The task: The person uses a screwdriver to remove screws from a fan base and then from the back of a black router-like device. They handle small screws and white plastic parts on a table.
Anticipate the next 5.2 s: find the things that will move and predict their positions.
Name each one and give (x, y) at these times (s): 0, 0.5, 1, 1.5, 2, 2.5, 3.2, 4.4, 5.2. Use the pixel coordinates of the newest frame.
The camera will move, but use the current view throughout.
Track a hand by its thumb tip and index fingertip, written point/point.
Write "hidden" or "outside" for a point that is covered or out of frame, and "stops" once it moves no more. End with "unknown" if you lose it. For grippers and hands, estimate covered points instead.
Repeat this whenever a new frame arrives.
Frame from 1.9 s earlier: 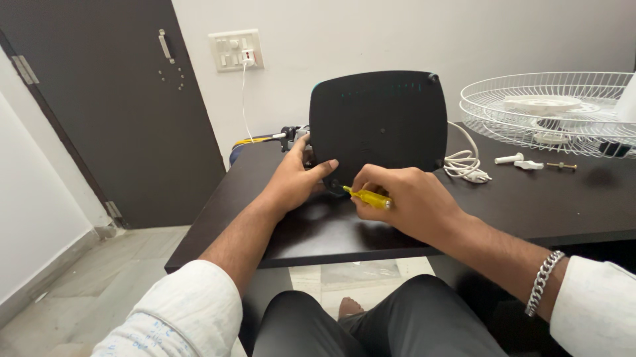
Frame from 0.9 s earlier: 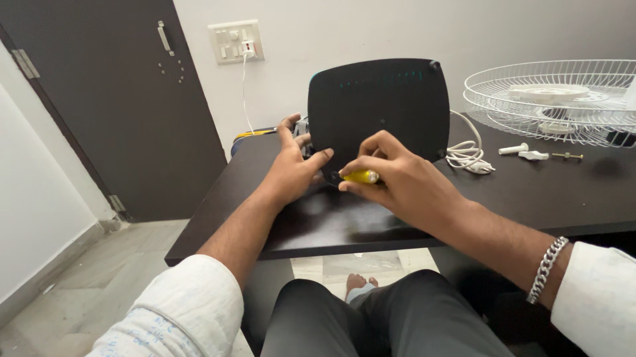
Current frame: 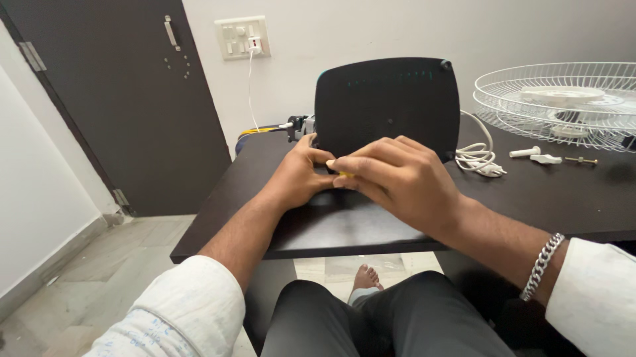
yellow screwdriver: (346, 176) hidden hidden hidden hidden hidden (348, 184) (351, 197) (356, 194)
right hand: (342, 184)/(337, 167) (343, 183)/(325, 163) (349, 210)/(335, 198) (352, 193)/(334, 177) (346, 204)/(335, 178) (353, 201)/(335, 180) (349, 210)/(345, 188) (358, 203)/(336, 192) (348, 208)/(340, 186)

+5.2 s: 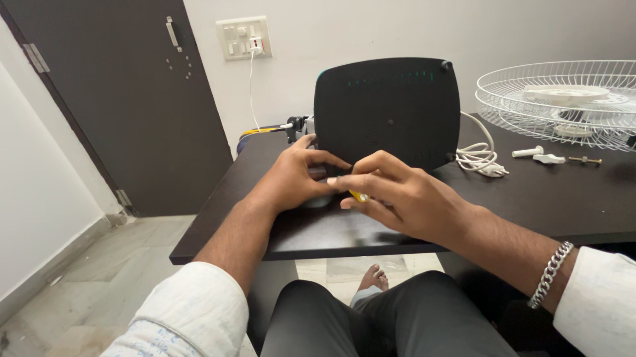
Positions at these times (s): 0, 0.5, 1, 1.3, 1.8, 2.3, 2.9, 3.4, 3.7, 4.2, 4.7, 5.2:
yellow screwdriver: (358, 195) (355, 192) (352, 189) (350, 187) (348, 183) (355, 194) (357, 195) (363, 200) (377, 153) (430, 142) (389, 142) (336, 154)
black rubber foot with screw: hidden hidden hidden hidden hidden hidden hidden hidden (346, 173) (348, 167) (344, 159) (301, 178)
left hand: (339, 187)/(345, 167) (337, 186)/(337, 170) (335, 185)/(334, 171) (336, 182)/(335, 170) (339, 182)/(337, 170) (338, 185)/(340, 174) (340, 185)/(339, 174) (343, 188)/(342, 173) (348, 184)/(348, 168) (350, 177)/(345, 162) (345, 170)/(345, 153) (298, 187)/(297, 175)
right hand: (350, 209)/(341, 187) (360, 196)/(340, 185) (352, 201)/(340, 180) (354, 193)/(334, 176) (352, 191)/(339, 171) (349, 210)/(343, 197) (362, 213)/(353, 200) (357, 205)/(343, 198) (373, 153)/(369, 145) (434, 98)/(419, 116) (351, 158)/(353, 155) (307, 178)/(327, 169)

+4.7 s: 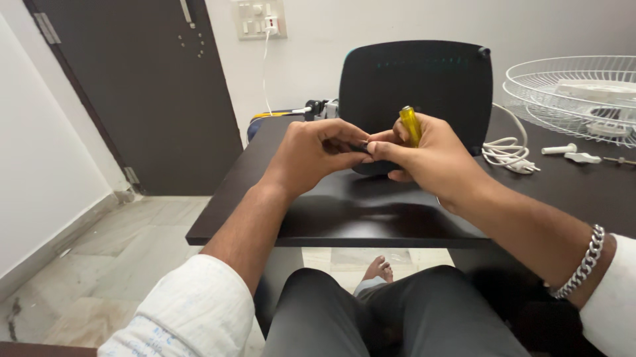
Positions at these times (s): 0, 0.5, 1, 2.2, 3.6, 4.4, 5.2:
yellow screwdriver: (412, 131) (356, 141) (326, 150) (436, 95) (587, 44) (557, 68) (542, 65)
black rubber foot with screw: (365, 146) (318, 164) (285, 181) (278, 176) hidden hidden hidden
left hand: (364, 158)/(365, 140) (315, 173)/(314, 160) (281, 188)/(283, 173) (307, 118)/(287, 97) (420, 78)/(421, 20) (480, 65)/(482, 50) (482, 70)/(478, 53)
right hand: (372, 145)/(373, 142) (324, 164)/(345, 155) (316, 168)/(320, 161) (421, 105)/(427, 99) (585, 20)/(554, 61) (521, 58)/(531, 53) (508, 61)/(521, 54)

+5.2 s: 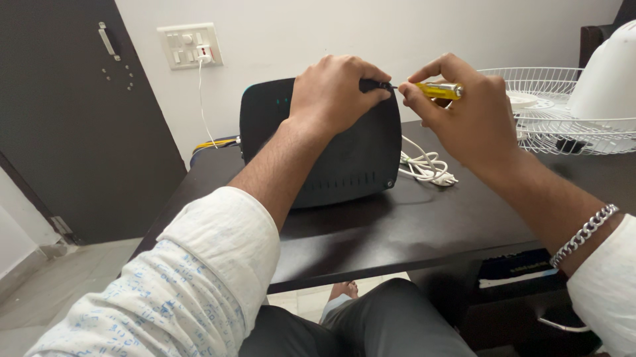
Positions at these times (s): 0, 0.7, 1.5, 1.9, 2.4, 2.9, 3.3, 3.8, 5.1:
yellow screwdriver: (432, 90) (413, 89) (407, 82) (414, 81) (410, 83) (409, 82) (413, 77) (407, 85) (419, 79)
left hand: (388, 95)/(384, 80) (387, 87)/(384, 85) (388, 89)/(384, 85) (390, 95)/(380, 60) (392, 91)/(383, 88) (390, 89)/(383, 87) (391, 89)/(385, 85) (390, 88)/(383, 85) (391, 93)/(381, 82)
right hand: (404, 88)/(415, 81) (401, 104)/(415, 80) (403, 93)/(404, 54) (412, 89)/(419, 44) (408, 107)/(411, 55) (409, 93)/(408, 68) (408, 83)/(416, 36) (400, 99)/(402, 60) (415, 84)/(422, 54)

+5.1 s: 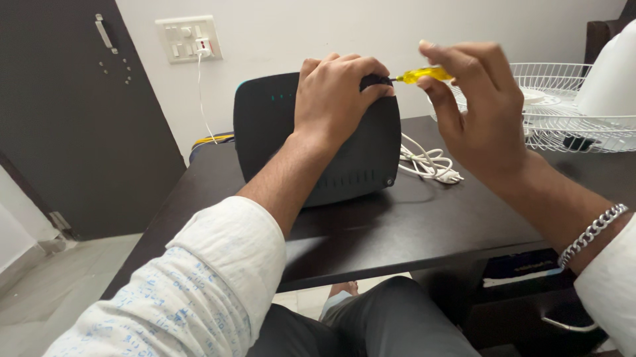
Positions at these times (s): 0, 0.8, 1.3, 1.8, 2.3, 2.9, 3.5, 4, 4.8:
yellow screwdriver: (423, 75) (413, 81) (415, 84) (417, 81) (420, 83) (434, 78) (417, 89) (475, 50) (408, 101)
black rubber foot with screw: (387, 80) (387, 80) (387, 80) (387, 80) (387, 80) (385, 85) (386, 87) (387, 86) (381, 93)
left hand: (394, 90)/(384, 78) (394, 95)/(382, 77) (393, 92)/(383, 77) (392, 93)/(381, 79) (390, 92)/(376, 78) (393, 96)/(374, 85) (397, 99)/(373, 87) (389, 91)/(377, 92) (377, 98)/(372, 88)
right hand: (419, 80)/(427, 49) (416, 86)/(416, 63) (410, 96)/(415, 70) (414, 87)/(415, 62) (409, 95)/(421, 58) (429, 81)/(446, 57) (409, 99)/(410, 68) (485, 35)/(483, 17) (381, 105)/(380, 97)

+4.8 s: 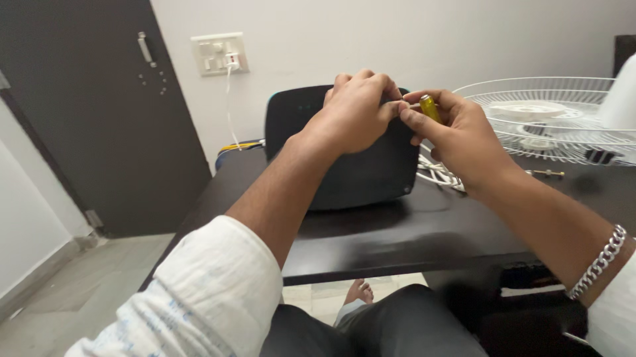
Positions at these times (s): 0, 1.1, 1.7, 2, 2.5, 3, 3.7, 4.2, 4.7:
yellow screwdriver: (430, 110) (291, 235) (286, 243) (290, 233) (408, 162) (451, 186) (472, 192) (451, 206) (450, 202)
black rubber foot with screw: (403, 102) hidden (232, 224) (229, 216) stops
left hand: (400, 107)/(395, 98) (241, 217)/(242, 216) (238, 216)/(237, 215) (226, 208)/(225, 206) (291, 164)/(281, 145) (397, 195)/(402, 154) (401, 196)/(403, 174) (408, 195)/(409, 182) (409, 194)/(409, 182)
right hand: (403, 114)/(402, 106) (271, 253)/(280, 235) (269, 260)/(276, 242) (275, 247)/(277, 229) (388, 183)/(395, 165) (436, 189)/(447, 173) (446, 192)/(459, 184) (438, 206)/(446, 194) (431, 207)/(446, 191)

